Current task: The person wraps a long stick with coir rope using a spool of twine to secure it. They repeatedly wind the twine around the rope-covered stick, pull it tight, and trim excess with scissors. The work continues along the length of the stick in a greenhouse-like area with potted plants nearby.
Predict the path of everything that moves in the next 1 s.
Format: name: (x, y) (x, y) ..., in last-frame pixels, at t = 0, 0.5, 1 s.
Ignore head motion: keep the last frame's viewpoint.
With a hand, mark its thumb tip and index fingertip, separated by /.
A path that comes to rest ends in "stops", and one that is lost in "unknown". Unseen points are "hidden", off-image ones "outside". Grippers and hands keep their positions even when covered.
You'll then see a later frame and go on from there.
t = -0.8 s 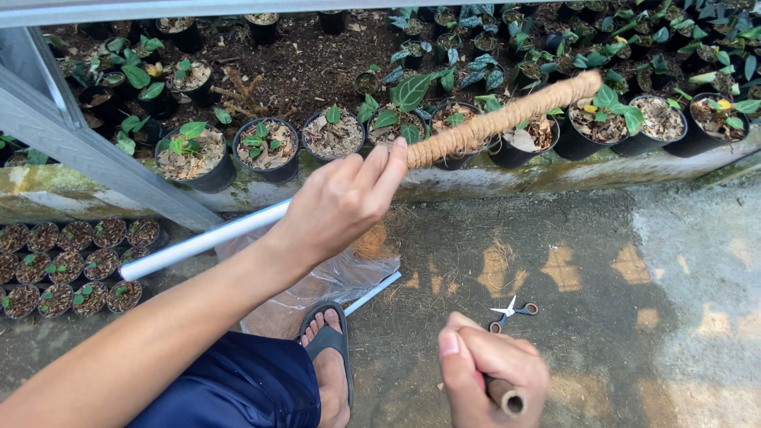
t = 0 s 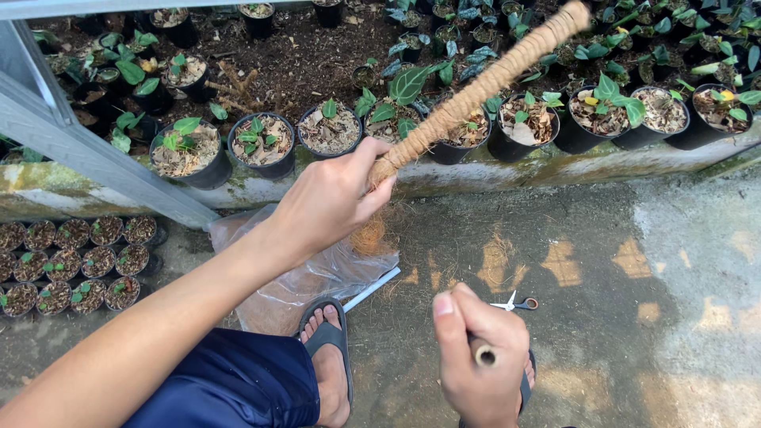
white stick wrapped in coir: (369, 181) (314, 210) (342, 293)
twine spool with cardboard core: (483, 352) (412, 261) (467, 325)
left hand: (392, 182)/(383, 154) (369, 212)/(353, 198) (390, 297)/(392, 290)
right hand: (440, 297)/(451, 340) (392, 245)/(409, 260) (461, 331)/(467, 331)

